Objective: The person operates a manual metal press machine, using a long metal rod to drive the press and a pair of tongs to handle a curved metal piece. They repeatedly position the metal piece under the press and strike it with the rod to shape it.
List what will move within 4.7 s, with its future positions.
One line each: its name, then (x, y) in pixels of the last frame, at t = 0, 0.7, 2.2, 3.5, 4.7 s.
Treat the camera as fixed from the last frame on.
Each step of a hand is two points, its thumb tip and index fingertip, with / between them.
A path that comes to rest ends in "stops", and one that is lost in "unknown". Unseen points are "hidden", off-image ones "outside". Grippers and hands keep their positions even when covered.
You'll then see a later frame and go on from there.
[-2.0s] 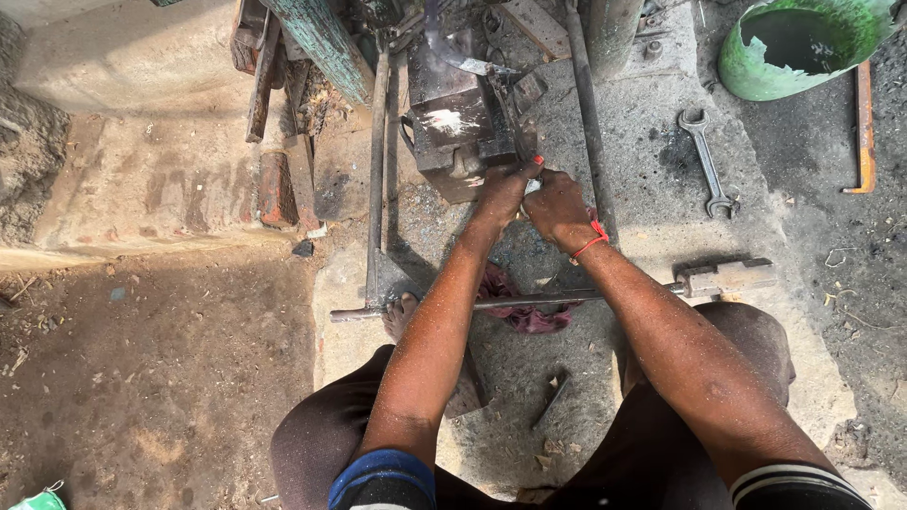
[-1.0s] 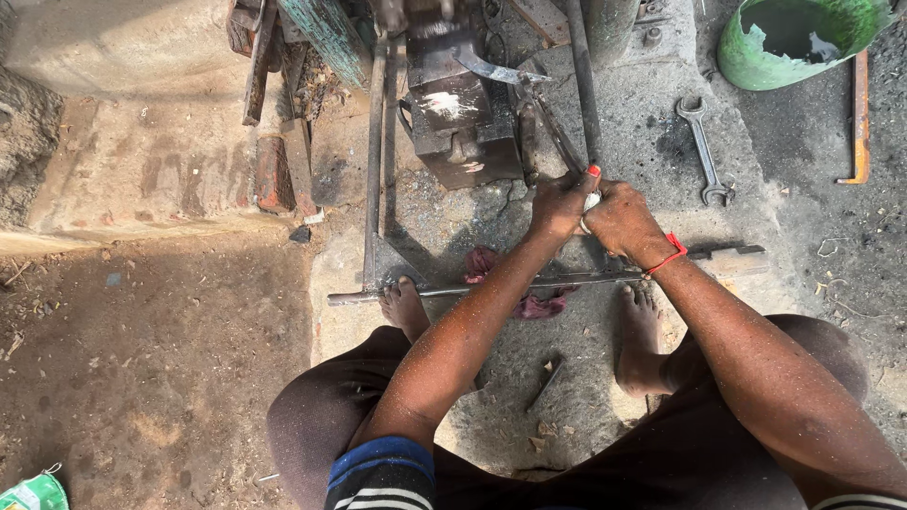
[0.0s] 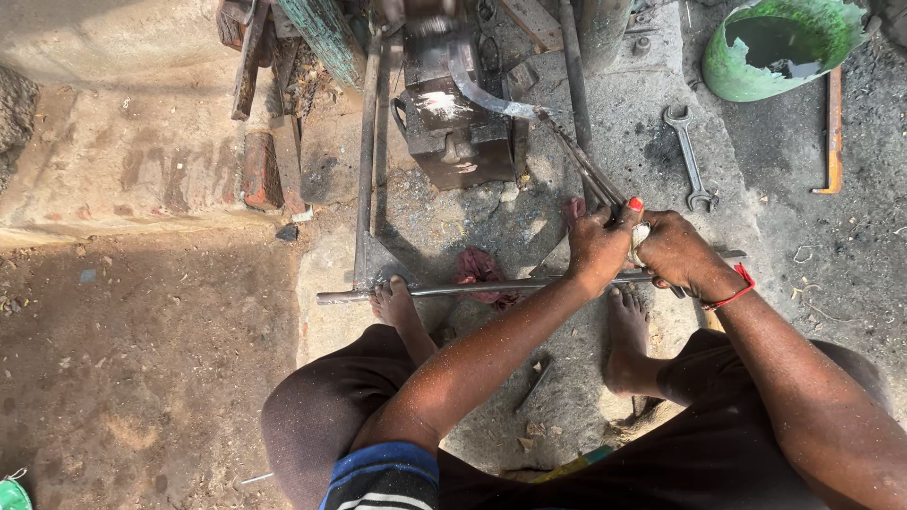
long metal tongs: (595, 178) (562, 143) (537, 145) (578, 153) (566, 150)
curved metal sickle blade: (479, 95) (470, 65) (456, 60) (459, 82) (478, 70)
left hand: (638, 202)/(639, 221) (600, 171)/(601, 187) (566, 165)/(564, 178) (615, 167)/(620, 184) (600, 178)/(596, 193)
right hand: (645, 251)/(627, 220) (598, 219)/(594, 200) (560, 214)/(560, 191) (638, 227)/(621, 211) (594, 227)/(594, 206)

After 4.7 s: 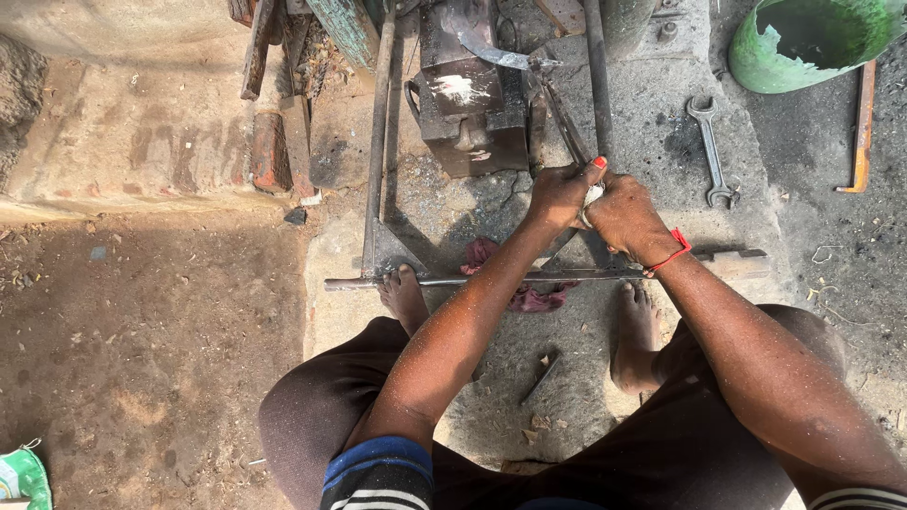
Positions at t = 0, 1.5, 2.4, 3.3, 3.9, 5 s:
long metal tongs: (570, 135) (527, 124) (514, 112) (533, 128) (554, 142) (592, 182)
curved metal sickle blade: (485, 51) (459, 34) (500, 15) (516, 42) (501, 45) (497, 85)
left hand: (602, 163)/(599, 178) (552, 153)/(548, 165) (525, 146)/(521, 158) (550, 160)/(544, 167) (582, 173)/(584, 183) (639, 213)/(630, 228)
right hand: (595, 212)/(596, 191) (536, 189)/(541, 172) (488, 186)/(502, 168) (523, 210)/(528, 198) (567, 217)/(573, 203) (635, 261)/(632, 230)

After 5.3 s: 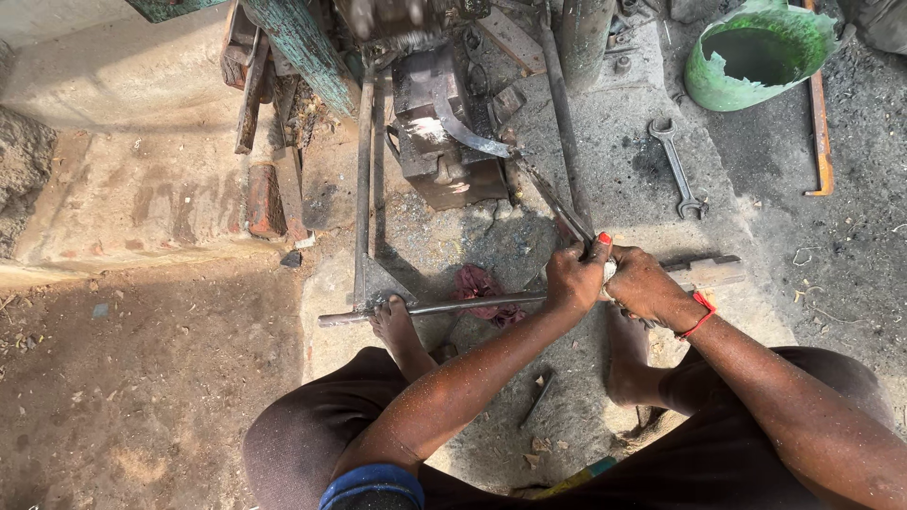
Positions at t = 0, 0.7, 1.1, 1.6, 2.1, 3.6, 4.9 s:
long metal tongs: (564, 213) (537, 188) (518, 166) (497, 156) (491, 147) (536, 166) (486, 143)
curved metal sickle blade: (462, 133) (452, 113) (447, 99) (427, 83) (428, 81) (429, 101) (464, 76)
left hand: (607, 238)/(598, 256) (567, 205)/(567, 218) (551, 183)/(550, 198) (529, 173)/(530, 187) (524, 161)/(525, 171) (564, 177)/(573, 190) (506, 165)/(507, 173)
right hand: (609, 285)/(602, 256) (571, 247)/(565, 221) (543, 234)/(541, 212) (537, 227)/(533, 217) (514, 206)/(519, 191) (575, 226)/(570, 209) (483, 208)/(486, 203)

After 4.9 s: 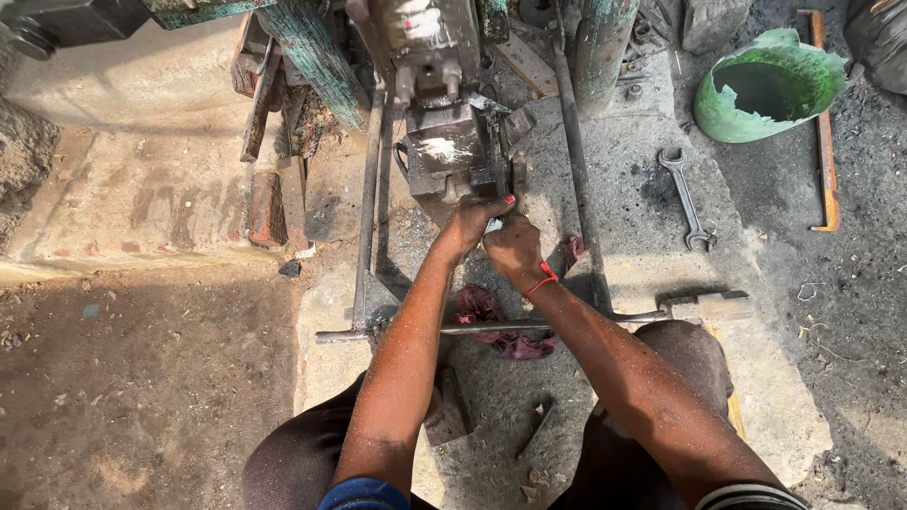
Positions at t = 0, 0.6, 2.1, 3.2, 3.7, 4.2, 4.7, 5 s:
long metal tongs: (499, 170) (492, 170) (444, 327) (417, 269) (432, 250) (473, 197) (457, 194) (454, 189)
curved metal sickle blade: (480, 102) (465, 94) (330, 199) (316, 192) (344, 142) (453, 102) (438, 101) (442, 93)
left hand: (519, 194)/(519, 200) (509, 194)/(510, 200) (425, 273)/(444, 295) (436, 246)/(443, 265) (451, 236)/(457, 250) (473, 212)/(483, 226) (467, 208)/(472, 217) (464, 202)/(468, 214)
right hand: (492, 235)/(495, 230) (480, 223)/(484, 219) (465, 367)/(459, 385) (488, 327)/(478, 296) (478, 316)/(479, 302) (486, 275)/(490, 269) (480, 265)/(488, 267) (470, 256)/(476, 260)

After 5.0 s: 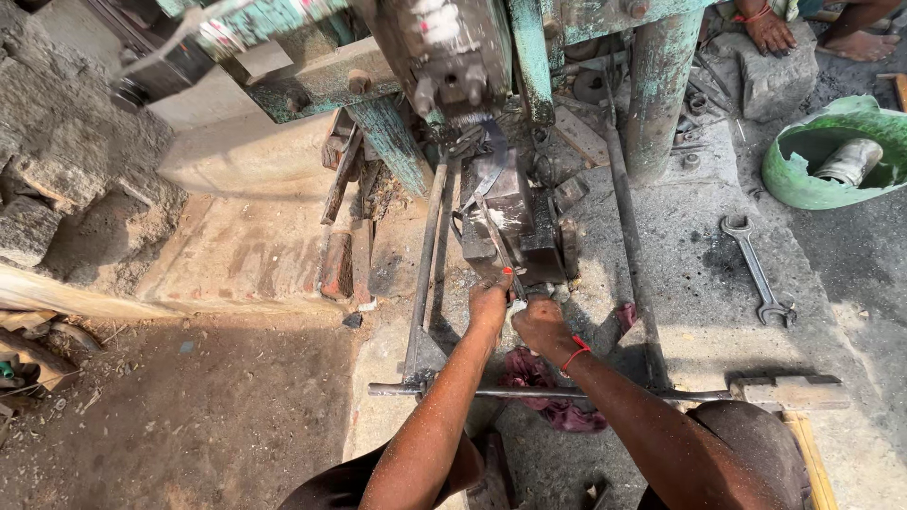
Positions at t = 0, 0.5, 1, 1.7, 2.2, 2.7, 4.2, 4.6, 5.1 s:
long metal tongs: (503, 255) (490, 264) (485, 268) (483, 268) (476, 285) (474, 299) (450, 280) (454, 273) (465, 270)
curved metal sickle blade: (495, 170) (484, 183) (487, 177) (492, 186) (497, 187) (495, 207) (483, 192) (478, 187) (473, 193)
left hand: (512, 267)/(516, 278) (495, 269)/(505, 276) (490, 268)/(500, 287) (488, 275)/(499, 289) (480, 292)/(489, 307) (475, 305)/(480, 323) (445, 282)/(455, 291) (452, 270)/(463, 280) (462, 266)/(473, 274)
right hand: (517, 320)/(524, 324) (495, 326)/(499, 327) (486, 334)/(489, 332) (481, 336)/(486, 331) (470, 360)/(477, 358) (462, 380)/(471, 372) (447, 352)/(454, 341) (450, 339)/(462, 328) (467, 335)/(478, 323)

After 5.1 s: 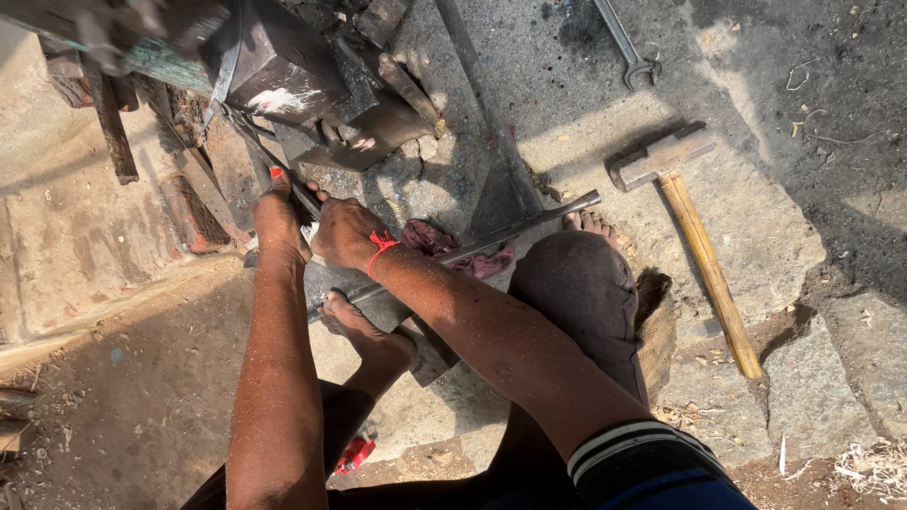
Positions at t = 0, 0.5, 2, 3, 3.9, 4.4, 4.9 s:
long metal tongs: (283, 173) (284, 192) (303, 234) (332, 247) (324, 216) (321, 206) (317, 190)
curved metal sickle blade: (228, 68) (233, 84) (258, 93) (284, 112) (271, 83) (266, 73) (249, 91)
left hand: (276, 169)/(298, 173) (284, 194)/(302, 199) (306, 235)/(329, 248) (344, 253)/(364, 257) (333, 222)/(354, 232) (328, 206)/(349, 217) (322, 187)/(344, 200)
right hand: (323, 244)/(334, 223) (339, 268)/(340, 254) (340, 318)/(352, 299) (378, 326)/(380, 314) (354, 298)/(363, 290) (357, 277)/(366, 266) (362, 257)/(368, 254)

